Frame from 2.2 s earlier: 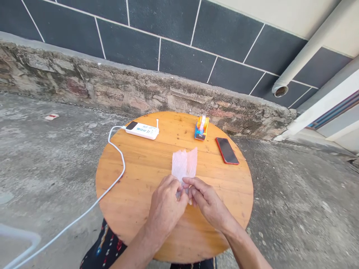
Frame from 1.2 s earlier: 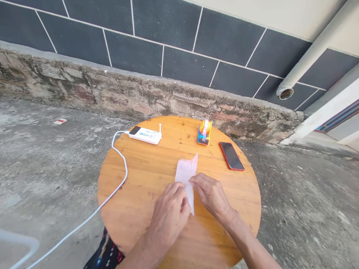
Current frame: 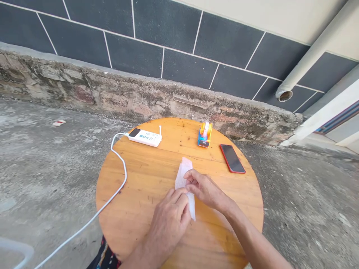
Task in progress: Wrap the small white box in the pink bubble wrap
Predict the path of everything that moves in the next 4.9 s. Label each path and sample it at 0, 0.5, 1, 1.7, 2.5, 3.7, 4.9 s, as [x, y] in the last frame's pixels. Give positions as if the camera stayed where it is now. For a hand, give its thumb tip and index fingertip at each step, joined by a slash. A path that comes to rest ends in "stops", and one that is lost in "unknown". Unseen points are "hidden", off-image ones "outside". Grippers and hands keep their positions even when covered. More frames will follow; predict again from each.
pink bubble wrap: [184, 185] [186, 186] [188, 187] [190, 199] [188, 203] [187, 194] [186, 196]
small white box: hidden hidden hidden [189, 219] [188, 218] [189, 197] [186, 199]
left hand: [181, 203]/[188, 210] [182, 201]/[187, 208] [182, 200]/[184, 207] [184, 209]/[185, 216] [188, 198]/[187, 203] [185, 199]/[190, 189] [181, 185]/[182, 191]
right hand: [191, 186]/[185, 182] [194, 195]/[185, 195] [190, 222]/[187, 193] [191, 235]/[187, 205] [187, 233]/[187, 201] unknown

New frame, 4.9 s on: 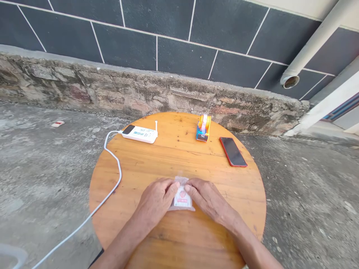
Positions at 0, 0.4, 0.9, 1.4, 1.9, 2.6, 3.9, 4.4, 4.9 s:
left hand: [176, 183]/[178, 188] [178, 198]/[181, 191] stops
right hand: [187, 185]/[185, 195] [188, 189]/[182, 193] [184, 179]/[178, 183] [181, 180]/[178, 186] [188, 172]/[183, 174] [183, 171]/[182, 175] [183, 170]/[181, 175] [181, 171]/[181, 175] [180, 172]/[178, 174]

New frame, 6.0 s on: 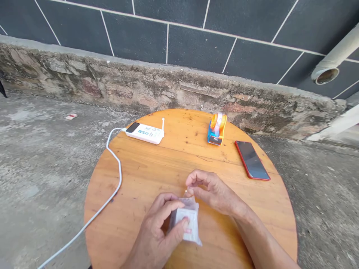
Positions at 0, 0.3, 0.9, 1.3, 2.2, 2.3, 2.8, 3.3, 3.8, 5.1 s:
small white box: [186, 224] [185, 222] [186, 221] [186, 220] [187, 220] [187, 220] [186, 217] [186, 221] stops
piece of clear tape: [187, 192] [186, 196] [190, 199] [191, 197] [191, 201] hidden hidden hidden hidden hidden
left hand: [183, 219]/[186, 210] [183, 216]/[185, 207] [183, 216]/[184, 205] [184, 215]/[189, 204] [183, 215]/[188, 201] [184, 215]/[188, 201] [182, 215]/[187, 203] [183, 216]/[188, 204] [181, 216]/[181, 197] [177, 232]/[188, 205]
right hand: [190, 190]/[189, 189] [189, 194]/[188, 195] [192, 193]/[190, 194] [191, 190]/[189, 190] [196, 204]/[188, 193] [192, 215]/[188, 190] [193, 226]/[196, 190] [192, 196]/[188, 195] [195, 197]/[189, 204] [205, 221]/[188, 213]

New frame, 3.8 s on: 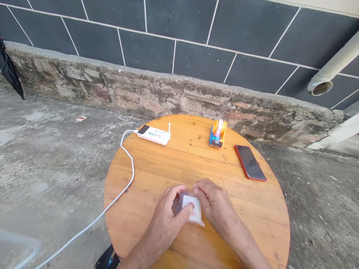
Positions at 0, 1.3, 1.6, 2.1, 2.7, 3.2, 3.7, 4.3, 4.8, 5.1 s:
pink bubble wrap: [191, 208] [190, 209] [191, 209] [191, 209] [191, 208] [190, 209] [191, 210] [191, 207] [197, 198] [197, 197]
small white box: [191, 208] [191, 208] [191, 209] [192, 208] [192, 207] [191, 208] [192, 209] [192, 206] [199, 196] [199, 196]
left hand: [187, 205]/[187, 190] [184, 216]/[193, 194] [184, 216]/[193, 196] [184, 216]/[193, 197] [185, 215]/[193, 193] [181, 222]/[189, 190] [179, 221]/[191, 194] [180, 216]/[184, 182] [180, 207]/[182, 181] [183, 209]/[188, 184]
right hand: [199, 188]/[194, 195] [208, 210]/[193, 203] [204, 227]/[203, 189] [199, 218]/[199, 191] [196, 217]/[197, 193] [197, 224]/[198, 197] [195, 222]/[190, 199] [198, 220]/[200, 188] [202, 211]/[209, 182] [204, 209]/[211, 183]

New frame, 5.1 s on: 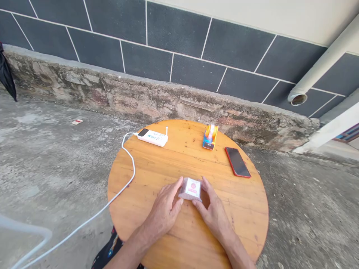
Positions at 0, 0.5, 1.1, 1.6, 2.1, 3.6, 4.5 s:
left hand: [179, 199]/[184, 178] [181, 200]/[180, 177] [187, 186]/[188, 176] [187, 186]/[189, 176] [187, 187]/[190, 175] [184, 185]/[186, 178] [179, 181]/[181, 176]
right hand: [197, 200]/[203, 177] [198, 202]/[205, 177] [199, 198]/[199, 182] [197, 198]/[199, 181] [196, 197]/[198, 182] [208, 192]/[202, 186] [212, 190]/[208, 183]

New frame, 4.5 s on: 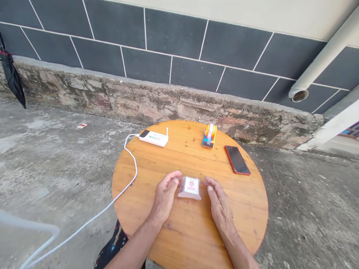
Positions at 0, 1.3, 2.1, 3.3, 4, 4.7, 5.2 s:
left hand: [179, 178]/[181, 174] [184, 183]/[187, 176] [182, 180]/[184, 176] [184, 182]/[187, 176] [185, 182]/[186, 174] [185, 181]/[185, 176] [180, 179]/[181, 176]
right hand: [210, 187]/[207, 180] [205, 189]/[202, 181] [207, 188]/[203, 181] [196, 197]/[200, 177] [196, 196]/[199, 177] [195, 197]/[199, 178] [206, 192]/[204, 178]

